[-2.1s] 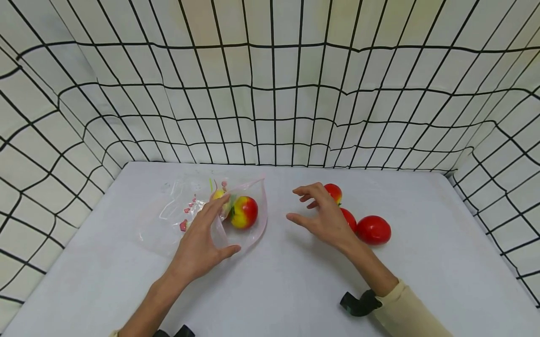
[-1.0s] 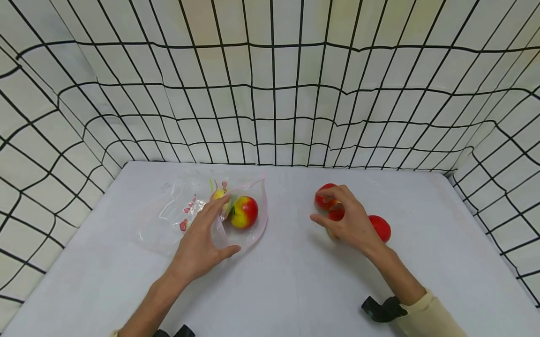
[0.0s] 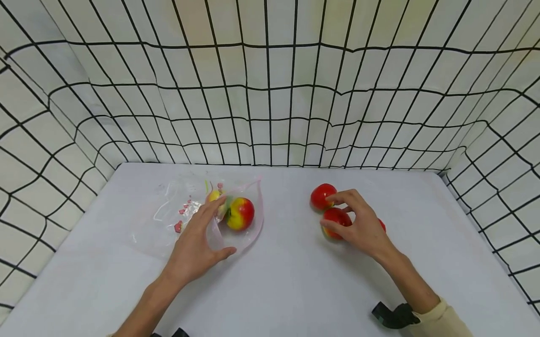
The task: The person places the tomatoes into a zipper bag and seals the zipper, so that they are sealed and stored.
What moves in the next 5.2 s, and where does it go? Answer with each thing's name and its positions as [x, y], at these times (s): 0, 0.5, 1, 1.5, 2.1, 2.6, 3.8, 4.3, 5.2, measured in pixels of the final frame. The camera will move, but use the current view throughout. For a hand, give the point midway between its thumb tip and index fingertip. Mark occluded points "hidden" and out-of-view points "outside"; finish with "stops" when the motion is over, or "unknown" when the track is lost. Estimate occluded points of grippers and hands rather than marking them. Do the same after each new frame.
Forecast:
red and yellow tomato: [336, 224] [336, 224] [336, 224] [336, 222] [331, 217] [324, 214] [307, 211] [295, 213] [278, 214]
right hand: [314, 212] [319, 216] [322, 217] [323, 224] [321, 218] [315, 215] [298, 212] [287, 214] [272, 215]

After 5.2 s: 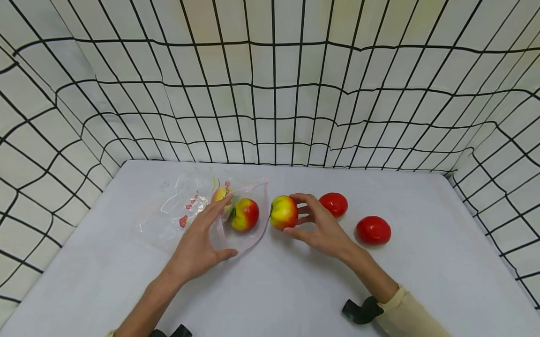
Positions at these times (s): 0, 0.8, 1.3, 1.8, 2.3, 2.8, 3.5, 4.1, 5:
red and yellow tomato: [284, 213] [269, 218] [265, 217] [262, 217] [259, 215] [255, 212] [250, 207] [249, 202] [248, 211]
red and yellow tomato: [244, 215] [244, 215] [242, 216] [238, 214] [236, 212] [233, 211] [229, 211] stops
yellowish tomato with green stem: [222, 197] [222, 197] [222, 197] [220, 195] [217, 194] [215, 192] [210, 191] stops
right hand: [276, 214] [263, 219] [259, 218] [255, 218] [251, 216] [249, 214] [246, 210] [247, 207] [249, 212]

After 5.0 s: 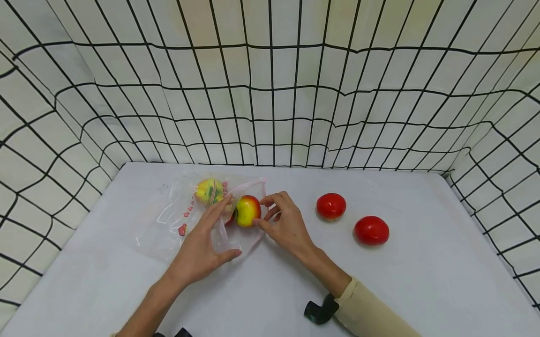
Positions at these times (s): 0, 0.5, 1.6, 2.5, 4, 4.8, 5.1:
right hand: [248, 213] [255, 211] [290, 197] [312, 192] [319, 199] stops

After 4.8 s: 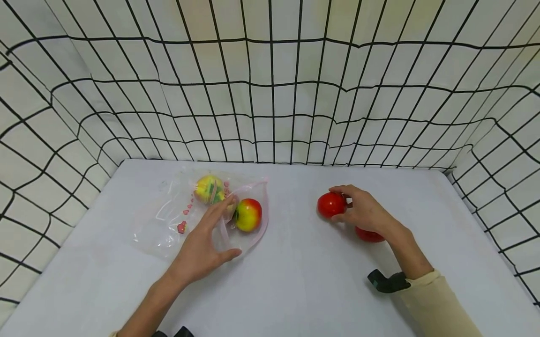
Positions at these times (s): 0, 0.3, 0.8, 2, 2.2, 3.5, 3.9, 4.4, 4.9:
red tomato with yellow patch: [332, 205] [330, 202] [319, 198] [289, 211] [286, 212] [269, 216] [266, 216] [263, 215] [260, 215]
red and yellow tomato: [227, 209] [227, 209] [227, 209] [227, 209] [227, 209] [227, 209] [225, 206] [221, 203] [215, 199]
right hand: [321, 204] [321, 201] [310, 199] [282, 212] [280, 212] [264, 216] [261, 217] [259, 216] [255, 216]

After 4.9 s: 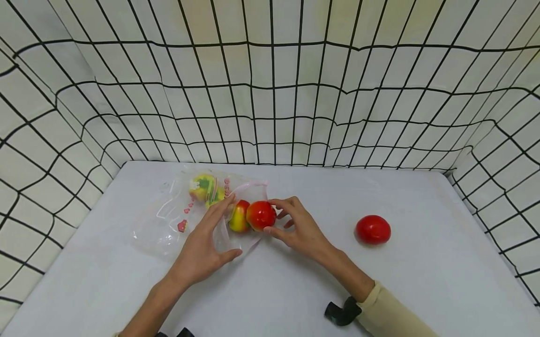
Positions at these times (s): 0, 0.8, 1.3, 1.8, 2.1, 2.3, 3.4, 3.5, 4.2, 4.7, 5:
red tomato with yellow patch: [261, 215] [258, 212] [255, 210] [253, 205] [250, 199] stops
right hand: [256, 216] [254, 214] [251, 211] [251, 209] [249, 208] [249, 210] [250, 212] [251, 212] [272, 208] [290, 201] [300, 200]

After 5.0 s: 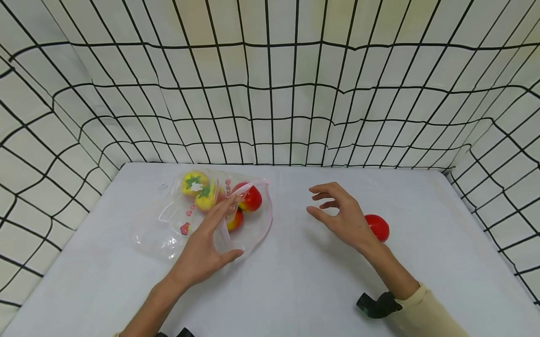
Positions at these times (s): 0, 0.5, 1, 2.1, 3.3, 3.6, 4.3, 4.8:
red tomato: [374, 228] [374, 228] [374, 228] [374, 228] [371, 230] [371, 230] [368, 227] [361, 224]
right hand: [298, 200] [313, 200] [324, 203] [344, 212] [355, 225] [355, 226] [356, 224] [351, 223]

